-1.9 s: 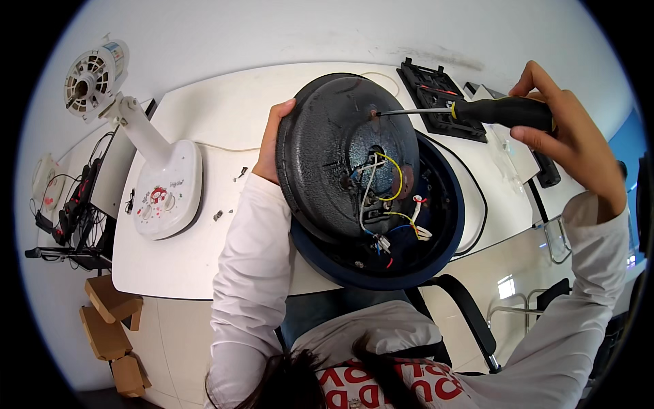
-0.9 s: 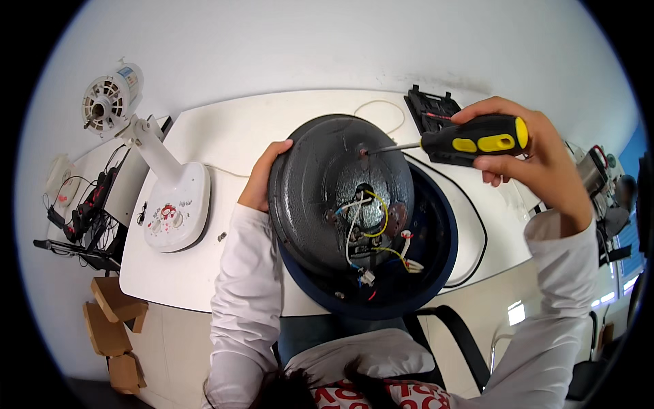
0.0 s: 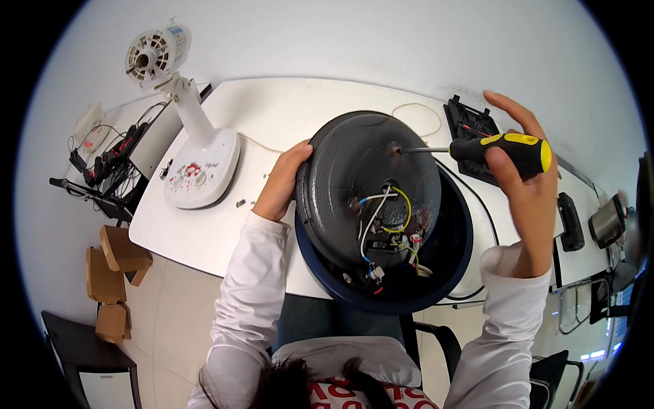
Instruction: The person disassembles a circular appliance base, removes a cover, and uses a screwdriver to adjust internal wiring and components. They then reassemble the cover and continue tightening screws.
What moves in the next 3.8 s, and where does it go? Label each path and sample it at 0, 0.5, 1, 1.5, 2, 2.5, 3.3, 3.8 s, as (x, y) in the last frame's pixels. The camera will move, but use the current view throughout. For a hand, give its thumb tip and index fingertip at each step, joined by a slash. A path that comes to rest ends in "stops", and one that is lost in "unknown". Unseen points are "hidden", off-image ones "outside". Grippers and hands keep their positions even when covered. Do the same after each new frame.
black and yellow screwdriver: (480, 151) (486, 145) (480, 135) (490, 150) (492, 137) (494, 137) (573, 247) (591, 297)
left hand: (305, 144)/(324, 144) (309, 241)/(301, 208) (326, 270)/(300, 211) (326, 274)/(300, 216) (322, 274)/(299, 219) (322, 275)/(299, 219) (297, 256)/(265, 218) (415, 301)/(473, 280)
right hand: (477, 155)/(489, 131) (485, 142)/(497, 132) (517, 129)/(547, 84) (520, 138)/(556, 107) (545, 140)/(546, 98) (526, 134)/(545, 102) (606, 320)/(612, 271) (591, 282)/(606, 277)

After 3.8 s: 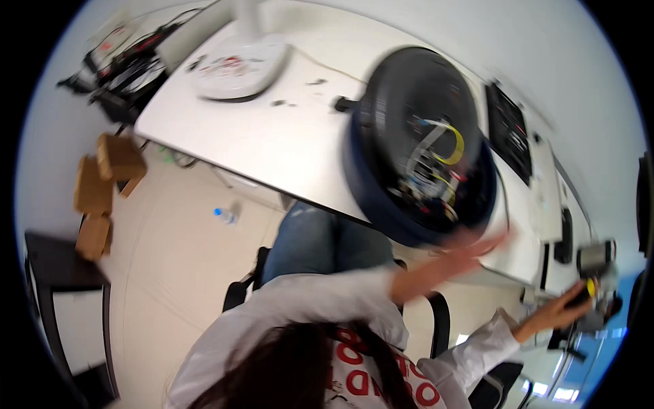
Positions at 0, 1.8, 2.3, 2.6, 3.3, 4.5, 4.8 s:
black and yellow screwdriver: (579, 297) (487, 243) stops
left hand: (458, 228)/(503, 228) (452, 291)/(468, 275) (446, 267)/(442, 259) (415, 297)/(416, 274) (264, 208)/(255, 189) (273, 122)/(269, 107) (284, 124)/(283, 108)
right hand: (583, 282)/(594, 285) (460, 288)/(466, 271) (452, 253)/(453, 241) (454, 245)/(449, 234) (450, 263)/(447, 256) (588, 171)/(616, 157) (592, 186)/(624, 177)

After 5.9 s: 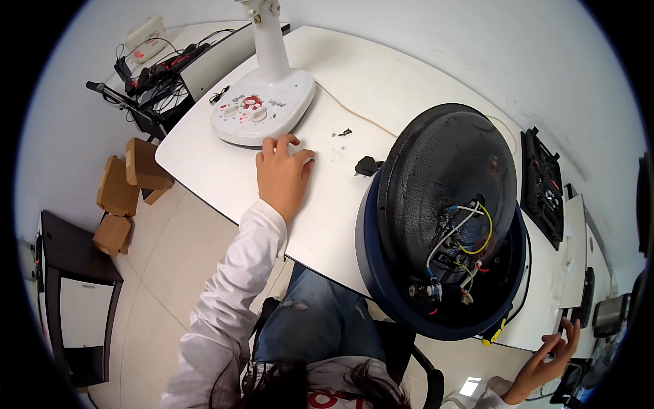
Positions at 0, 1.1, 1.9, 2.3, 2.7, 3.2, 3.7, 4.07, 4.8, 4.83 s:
small silver screw: (313, 158) (401, 359) (495, 327) (496, 304) (501, 270) (497, 269) (481, 266) (483, 263) (484, 277) (484, 277)
left hand: (305, 165)/(309, 155) (388, 366)/(395, 355) (408, 386)/(426, 363) (398, 367)/(409, 348) (459, 334)/(483, 304) (459, 329)/(476, 298) (460, 344)/(476, 321) (458, 359)/(475, 340) (378, 295)/(399, 269) (377, 292)/(396, 267)
right hand: (560, 335)/(579, 319) (401, 368)/(399, 359) (483, 326)/(497, 323) (486, 307)/(499, 302) (493, 275)/(501, 266) (491, 273)/(500, 265) (479, 272)/(484, 265) (476, 267)/(483, 258) (482, 282)/(487, 277) (482, 283)/(487, 277)

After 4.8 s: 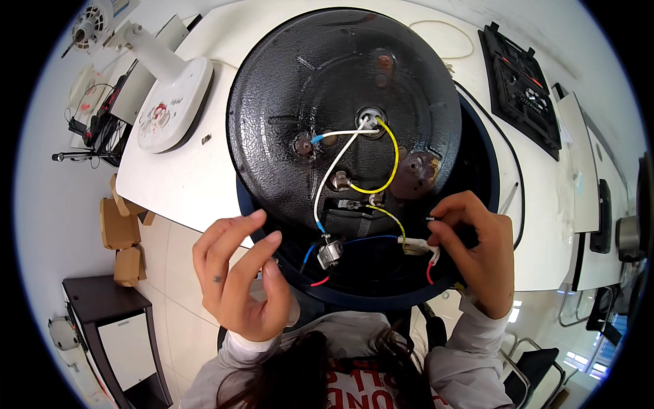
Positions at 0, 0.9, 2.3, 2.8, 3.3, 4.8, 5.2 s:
small silver screw: (430, 218) (456, 233) (447, 259) (444, 258) (439, 253) (373, 278) (378, 272)
wired metal thermostat switch: (330, 254) (330, 254) (380, 252) (388, 180) (382, 218) (377, 219) (362, 224)
left hand: (268, 263)/(270, 232) (279, 267)/(268, 252) (367, 272)/(370, 244) (375, 205)/(364, 193) (404, 190)/(416, 171) (382, 183)/(384, 168) (340, 227)/(334, 201)
right hand: (435, 225)/(439, 216) (451, 231)/(459, 218) (437, 263)/(447, 248) (434, 261)/(442, 246) (433, 256)/(441, 244) (374, 279)/(382, 273) (375, 273)/(386, 264)

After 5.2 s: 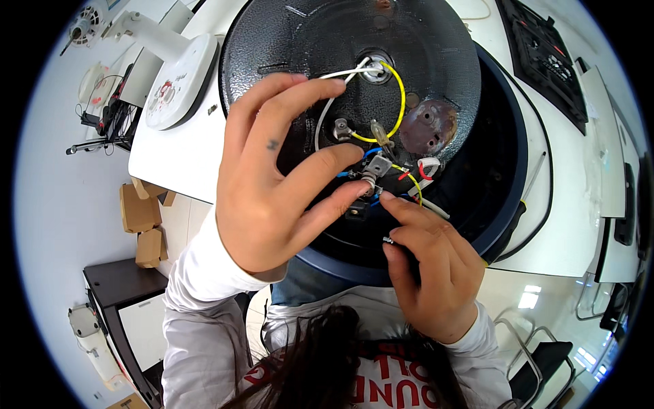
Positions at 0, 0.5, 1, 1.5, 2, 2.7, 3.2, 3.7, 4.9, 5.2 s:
small silver screw: (388, 240) (392, 226) (389, 238) (382, 242) (411, 244) (407, 182) (403, 190) (417, 186) (437, 193) (492, 203)
wired metal thermostat switch: (368, 182) (381, 166) (396, 164) (378, 155) (369, 166) (376, 171) (362, 171) (376, 166) (374, 178) (360, 177)
left hand: (344, 186)/(334, 155) (356, 212)/(369, 161) (344, 208)/(379, 163) (349, 207)/(381, 160) (342, 203)/(377, 168) (362, 207)/(347, 172) (341, 212)/(335, 169) (345, 207)/(353, 166) (364, 208)/(356, 159) (368, 208)/(348, 159)
right hand: (386, 242)/(397, 231) (390, 235)/(400, 215) (385, 242)/(399, 227) (380, 245)/(394, 231) (411, 239)/(421, 231) (413, 187)/(417, 169) (411, 197)/(418, 179) (420, 192)/(429, 176) (430, 197)/(446, 181) (472, 199)/(488, 178)

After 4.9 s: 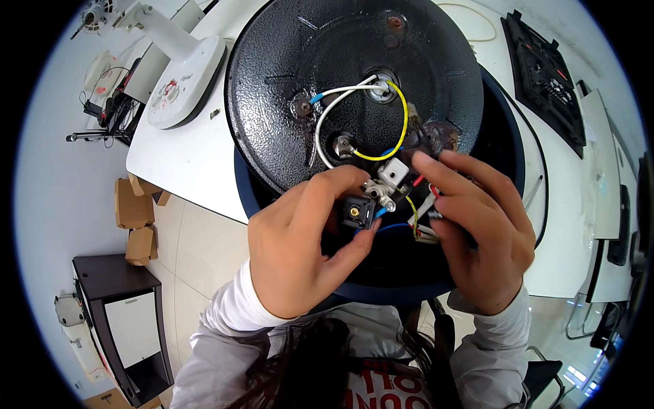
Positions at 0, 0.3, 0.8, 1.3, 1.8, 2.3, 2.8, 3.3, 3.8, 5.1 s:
small silver screw: (434, 215) (488, 227) (433, 196) (488, 204) (474, 222) (469, 226) (466, 229) (469, 233) (461, 233) (435, 147)
wired metal thermostat switch: (373, 196) (360, 195) (355, 202) (386, 187) (376, 185) (398, 176) (383, 182) (371, 181) (381, 180) (373, 199)
left hand: (361, 225)/(356, 176) (365, 226)/(348, 176) (361, 233)/(340, 177) (365, 232)/(391, 198) (367, 218)/(367, 169) (368, 211)/(393, 164) (372, 217)/(376, 163) (368, 220)/(358, 175) (375, 214)/(366, 166) (337, 218)/(341, 195)
right hand: (427, 218)/(444, 203) (469, 222)/(486, 202) (439, 198)/(448, 189) (473, 204)/(494, 195) (464, 221)/(480, 215) (458, 225)/(474, 218) (454, 228)/(473, 219) (456, 231)/(473, 224) (452, 231)/(469, 224) (444, 158)/(447, 145)

